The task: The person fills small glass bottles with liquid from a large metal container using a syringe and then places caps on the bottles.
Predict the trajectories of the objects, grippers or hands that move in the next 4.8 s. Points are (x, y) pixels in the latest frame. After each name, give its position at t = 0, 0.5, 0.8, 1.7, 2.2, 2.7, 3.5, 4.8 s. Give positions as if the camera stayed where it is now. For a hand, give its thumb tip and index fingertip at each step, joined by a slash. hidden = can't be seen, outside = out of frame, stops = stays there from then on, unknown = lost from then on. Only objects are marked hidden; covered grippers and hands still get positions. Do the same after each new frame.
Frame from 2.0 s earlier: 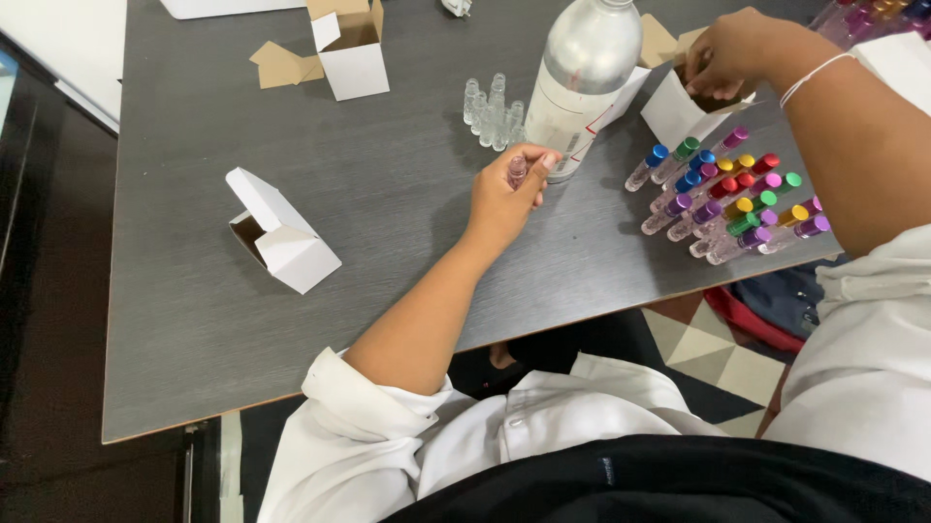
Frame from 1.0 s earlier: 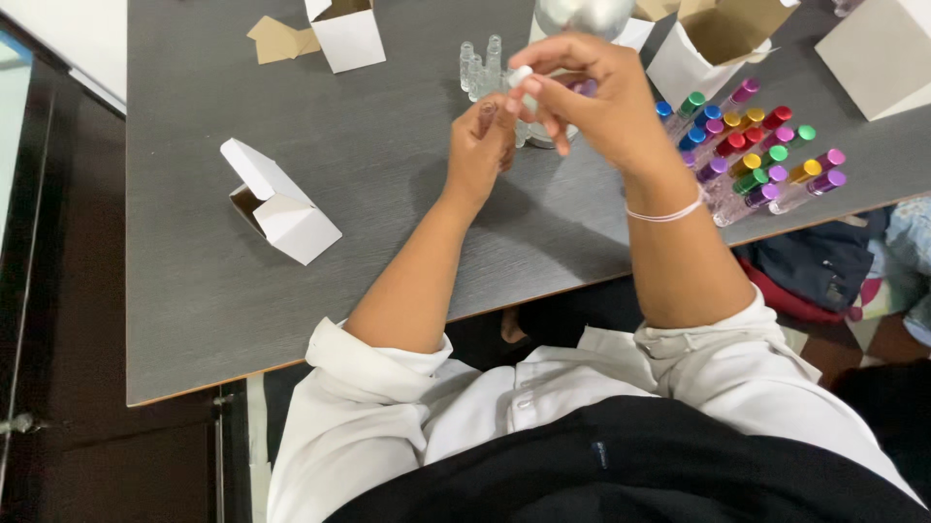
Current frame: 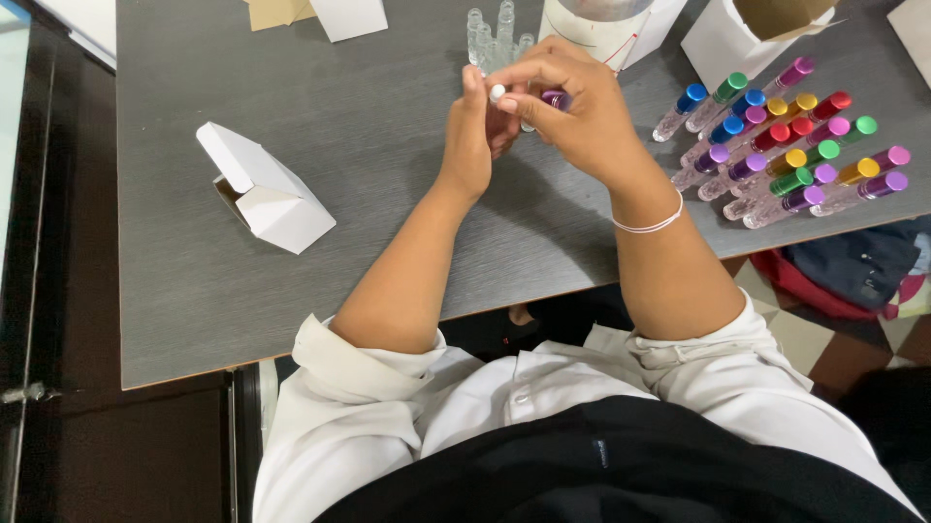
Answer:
small clear glass bottle: (496, 119) hidden hidden (480, 107) (474, 95) (469, 85) (493, 46) (494, 69)
white roller ball plug: (498, 93) (494, 91) (497, 94) hidden hidden (466, 54) outside hidden
purple metallic cap: (554, 99) (552, 105) (559, 102) hidden hidden (546, 76) (568, 9) (560, 30)
left hand: (470, 75)/(517, 125) (495, 85)/(515, 127) (498, 90)/(509, 141) (460, 44)/(489, 131) (464, 55)/(486, 127) (440, 45)/(482, 66) (499, 65)/(475, 31) (477, 71)/(496, 55)
right hand: (500, 97)/(490, 84) (497, 107)/(492, 96) (500, 115)/(498, 103) (504, 104)/(469, 98) (488, 117)/(470, 111) (539, 81)/(534, 40) (561, 24)/outside (551, 47)/outside

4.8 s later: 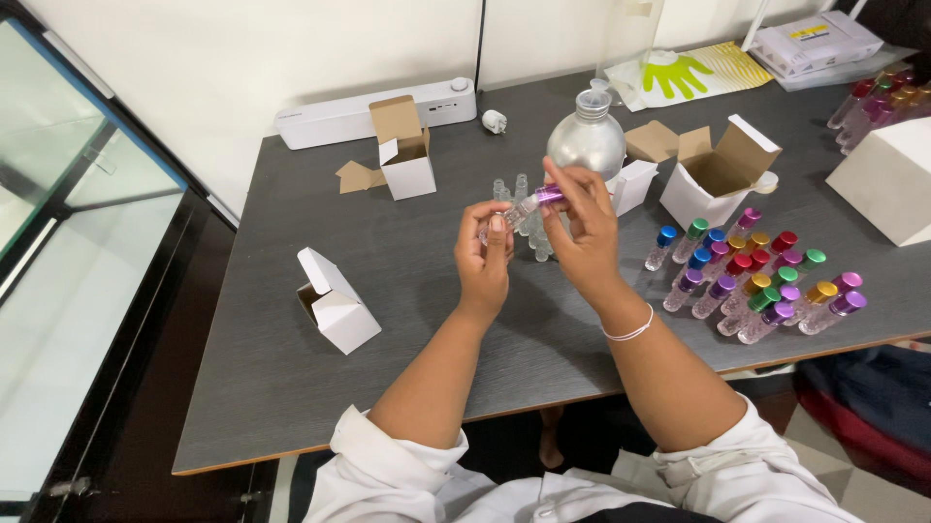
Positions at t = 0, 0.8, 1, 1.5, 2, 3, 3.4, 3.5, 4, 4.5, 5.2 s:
small clear glass bottle: (508, 218) (492, 218) (481, 213) (491, 220) (514, 230) (469, 255) (469, 240) (488, 232) (479, 276) (506, 267) (660, 209)
purple metallic cap: (548, 195) (519, 194) (501, 187) (514, 197) (538, 218) (492, 265) (491, 248) (507, 243) (495, 254) (523, 242) (673, 185)
left hand: (496, 219)/(509, 210) (487, 215)/(492, 202) (475, 212)/(481, 199) (473, 214)/(486, 204) (502, 221)/(502, 208) (388, 215)/(427, 209) (428, 209)/(462, 214) (465, 218)/(484, 221) (641, 458)/(617, 409) outside (465, 508)/(468, 488)
right hand: (544, 204)/(551, 162) (542, 206)/(546, 163) (554, 202)/(547, 164) (535, 209)/(533, 169) (538, 204)/(548, 218) (480, 263)/(502, 271) (495, 240)/(503, 277) (504, 232)/(511, 269) (483, 268)/(507, 271) (510, 259)/(536, 269) (671, 195)/(699, 200)

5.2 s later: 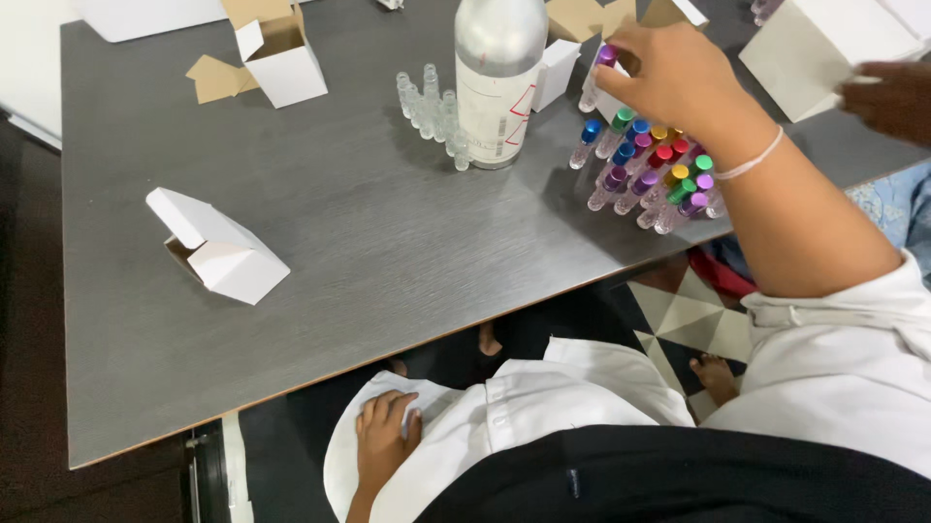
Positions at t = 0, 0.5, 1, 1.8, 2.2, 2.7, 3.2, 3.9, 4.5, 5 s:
small clear glass bottle: (592, 89) (596, 114) (601, 121) (601, 121) (601, 121) (601, 121) (601, 121) (601, 121) (601, 121) hidden
purple metallic cap: (605, 57) (605, 93) (607, 104) stops
small clear glass bottle: hidden hidden hidden hidden hidden (336, 62) (544, 238) (557, 252) (555, 258) (543, 260)
left hand: (417, 415)/(417, 397) (415, 410)/(416, 397) (414, 408)/(415, 395) (404, 409)/(406, 397) (402, 405)/(406, 396) (399, 407)/(403, 397) (408, 415)/(419, 409) (498, 18)/outside outside outside
right hand: (605, 70)/(633, 75) (594, 103)/(613, 99) (621, 102)/(617, 81) (384, 99)/(378, 92) (410, 86)/(401, 91) (344, 59)/(321, 25) (546, 196)/(520, 196) (539, 249)/(525, 237) (538, 248)/(522, 246) (528, 254)/(513, 251)

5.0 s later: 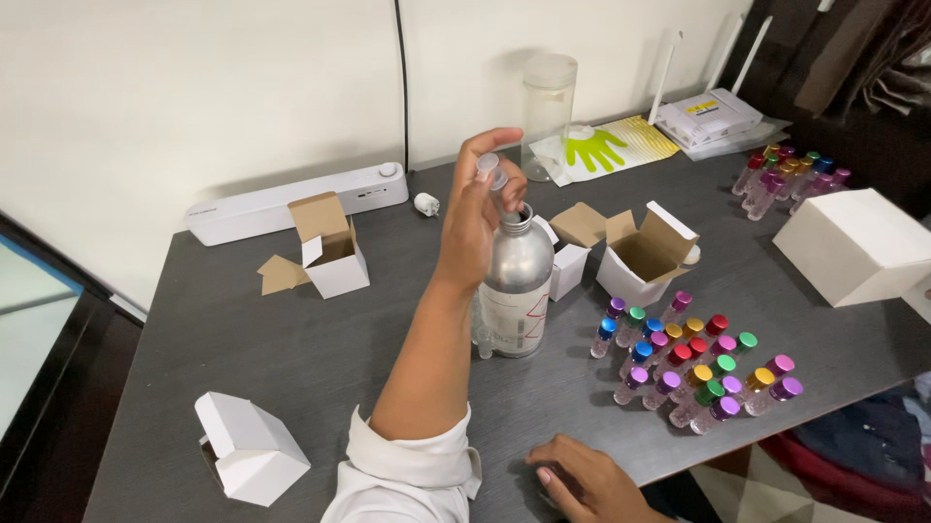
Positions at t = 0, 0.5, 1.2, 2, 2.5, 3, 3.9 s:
small clear glass bottle: (557, 478) (554, 482) (554, 482) (557, 469) (545, 339) (512, 300) (512, 320)
clear plastic syringe with tube: (496, 179) (495, 180) (489, 181) (324, 220) (232, 279) (235, 292) (263, 311)
left hand: (491, 172)/(517, 139) (489, 166)/(483, 111) (483, 171)/(483, 114) (189, 249)/(251, 149) (20, 348)/(58, 244) (31, 338)/(80, 244) (67, 339)/(146, 254)
right hand: (540, 472)/(526, 464) (538, 475)/(524, 468) (538, 474)/(525, 467) (539, 463)/(526, 435) (543, 346)/(534, 318) (515, 310)/(511, 270) (509, 330)/(532, 283)

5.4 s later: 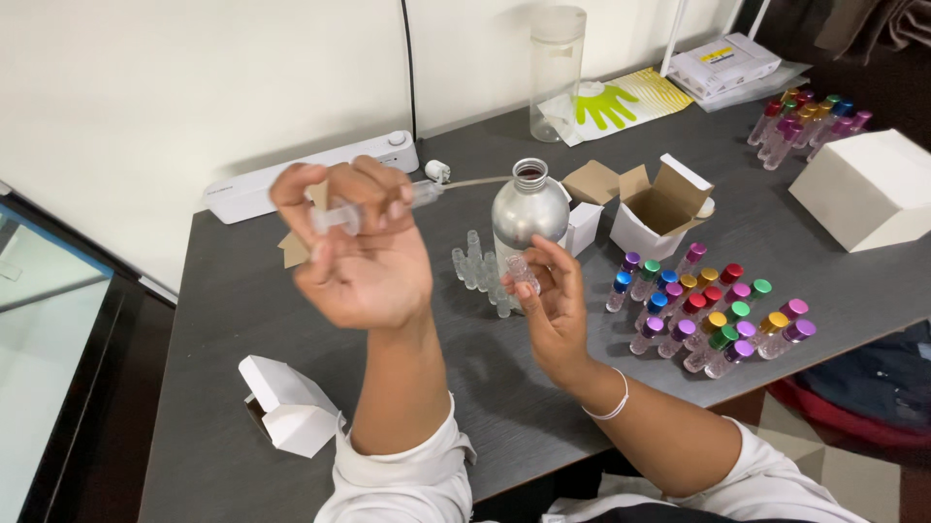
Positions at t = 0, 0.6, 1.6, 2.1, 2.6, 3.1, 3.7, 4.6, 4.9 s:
small clear glass bottle: (522, 275) (520, 283) (520, 286) (520, 286) (520, 288) (519, 290) (528, 285) (546, 262) (543, 266)
clear plastic syringe with tube: (375, 208) (411, 205) (503, 116) (513, 120) (515, 122) (514, 126) (450, 138) (271, 273) (292, 262)
left hand: (326, 242)/(323, 185) (383, 228)/(378, 168) (495, 116)/(491, 50) (505, 113)/(505, 45) (509, 106)/(514, 50) (508, 110)/(517, 54) (399, 136)/(437, 53) (116, 329)/(172, 194) (148, 305)/(225, 183)
right hand: (523, 285)/(537, 241) (524, 293)/(541, 245) (524, 299)/(534, 257) (524, 300)/(533, 256) (523, 303)/(530, 261) (522, 303)/(528, 265) (533, 298)/(539, 258) (546, 273)/(559, 234) (542, 278)/(555, 237)

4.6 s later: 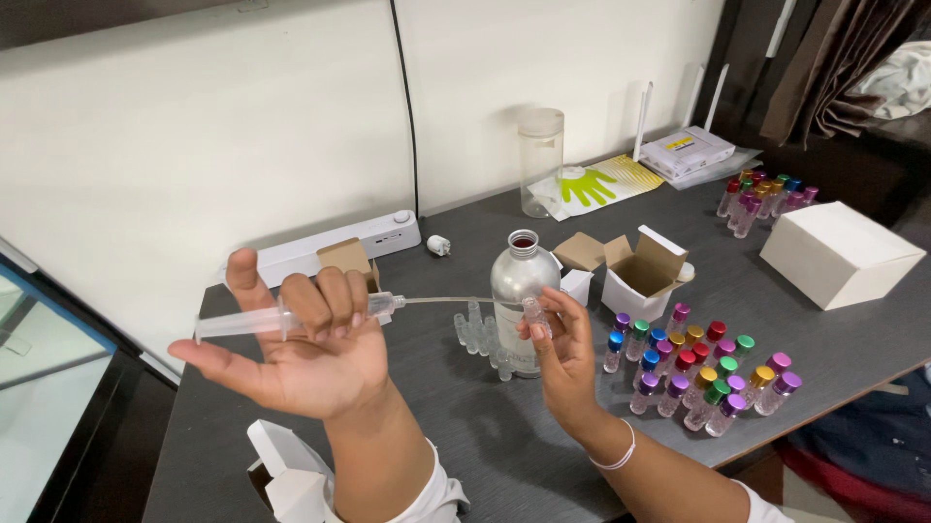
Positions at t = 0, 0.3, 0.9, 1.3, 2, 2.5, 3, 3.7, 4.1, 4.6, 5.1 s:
small clear glass bottle: (535, 318) (533, 322) (529, 323) (526, 326) (512, 338) (513, 340) (525, 330) (522, 334) (526, 336) (528, 341) (530, 343)
clear plastic syringe with tube: (311, 315) (328, 307) (328, 314) (322, 316) (350, 308) (359, 303) (330, 306) (401, 270) (451, 250) (495, 229) (503, 225)
left hand: (188, 359)/(250, 253) (213, 342)/(286, 245) (211, 351)/(287, 254) (207, 349)/(284, 258) (254, 309)/(304, 244) (298, 294)/(297, 245) (273, 332)/(252, 288) (378, 290)/(369, 240) (433, 257)/(436, 206) (490, 228)/(483, 171) (499, 222)/(482, 165)
right hand: (536, 328)/(546, 293) (533, 332)/(543, 295) (531, 335)/(540, 300) (527, 336)/(537, 300) (513, 350)/(525, 307) (513, 350)/(526, 309) (525, 339)/(535, 303) (527, 341)/(538, 302) (530, 345)/(540, 304) (534, 352)/(538, 315) (534, 354)/(538, 318)

